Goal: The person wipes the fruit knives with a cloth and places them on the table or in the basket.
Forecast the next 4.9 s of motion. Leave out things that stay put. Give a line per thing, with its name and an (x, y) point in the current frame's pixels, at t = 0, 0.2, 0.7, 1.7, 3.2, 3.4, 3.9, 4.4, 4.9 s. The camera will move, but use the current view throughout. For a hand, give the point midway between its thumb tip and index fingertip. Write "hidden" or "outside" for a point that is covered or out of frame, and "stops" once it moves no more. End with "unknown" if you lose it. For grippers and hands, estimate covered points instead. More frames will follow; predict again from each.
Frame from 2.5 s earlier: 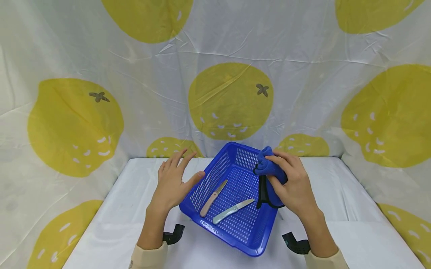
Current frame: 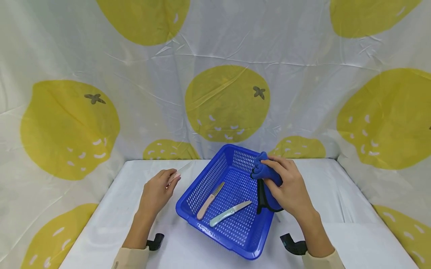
pink-handled fruit knife: (176, 175) (182, 170) (201, 168) (219, 180) (220, 175) (221, 175) (220, 181) (223, 178) (222, 177)
blue cloth with black edging: (267, 182) (265, 182) (253, 186) (238, 191) (263, 175) (256, 177) (237, 189) (241, 184) (250, 179)
left hand: (173, 176) (176, 174) (195, 172) (214, 182) (213, 181) (214, 180) (216, 183) stops
right hand: (259, 171) (257, 172) (245, 176) (226, 187) (256, 168) (250, 170) (228, 184) (233, 179) (244, 172)

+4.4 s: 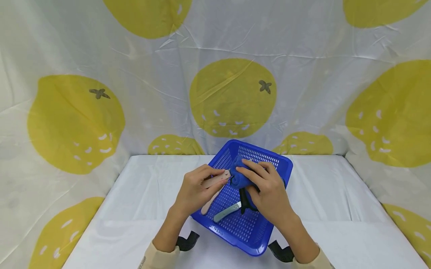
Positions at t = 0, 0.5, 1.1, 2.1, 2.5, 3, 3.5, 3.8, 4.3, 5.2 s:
blue cloth with black edging: (246, 182) (255, 176) (266, 173) (245, 183) (252, 179) (264, 172) (258, 175) (243, 184) (242, 185) (257, 174)
right hand: (238, 176) (249, 169) (258, 166) (237, 177) (243, 174) (258, 165) (251, 170) (235, 180) (232, 181) (251, 169)

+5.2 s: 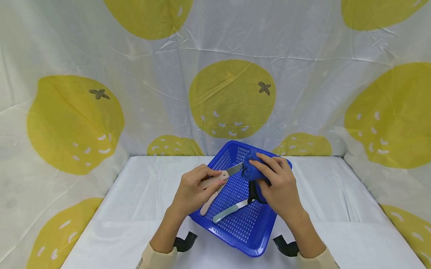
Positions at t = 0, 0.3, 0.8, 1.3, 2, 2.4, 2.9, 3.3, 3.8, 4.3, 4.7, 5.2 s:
blue cloth with black edging: (257, 175) (268, 171) (256, 178) (241, 187) (252, 180) (261, 175) (269, 172) (269, 172) (255, 178) (242, 185) (241, 186) (247, 181)
left hand: (217, 182) (218, 182) (218, 182) (219, 183) (219, 184) (218, 183) (215, 178) (213, 174) (216, 174) (221, 178) stops
right hand: (251, 169) (262, 164) (250, 172) (231, 182) (243, 176) (253, 169) (262, 165) (262, 165) (249, 172) (232, 182) (232, 182) (239, 177)

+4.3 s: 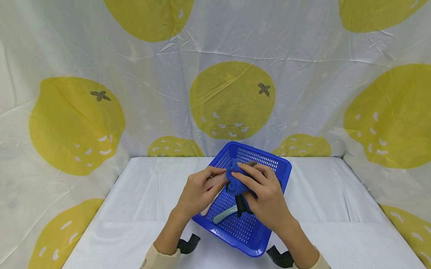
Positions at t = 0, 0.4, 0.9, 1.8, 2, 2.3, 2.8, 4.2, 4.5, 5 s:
blue cloth with black edging: (242, 185) (241, 186) (247, 182) (269, 172) (265, 173) (251, 181) (240, 188) (267, 172) (262, 174) (238, 188)
right hand: (232, 182) (232, 182) (239, 177) (263, 165) (258, 167) (245, 175) (231, 184) (261, 165) (256, 169) (230, 184)

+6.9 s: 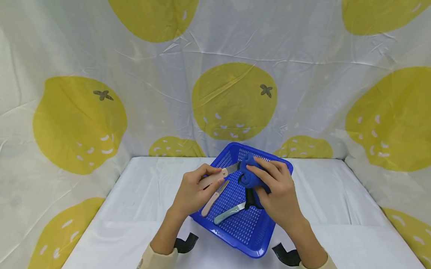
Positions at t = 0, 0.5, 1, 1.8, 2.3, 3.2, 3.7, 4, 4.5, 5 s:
blue cloth with black edging: (253, 181) (241, 189) (246, 185) (254, 180) (270, 173) (246, 187) (244, 187) (248, 184) (260, 177) (277, 172)
right hand: (248, 175) (232, 186) (237, 181) (245, 175) (264, 167) (238, 183) (235, 184) (240, 180) (253, 172) (271, 165)

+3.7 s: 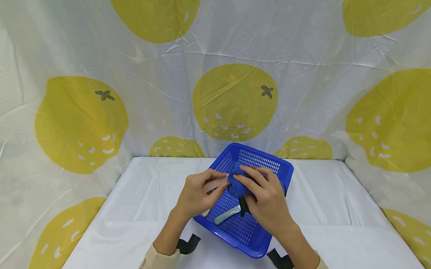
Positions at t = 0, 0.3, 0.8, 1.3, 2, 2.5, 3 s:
pink-handled fruit knife: (226, 179) (228, 177) (227, 176) (226, 172) (233, 201) (237, 206) (237, 206)
blue cloth with black edging: (244, 188) (249, 184) (261, 178) (277, 172) (278, 173) (280, 176) (305, 187)
left hand: (221, 183) (221, 183) (219, 183) (218, 178) (225, 186) (210, 179) (189, 175)
right hand: (235, 184) (241, 180) (253, 172) (272, 165) (272, 165) (274, 168) (300, 176)

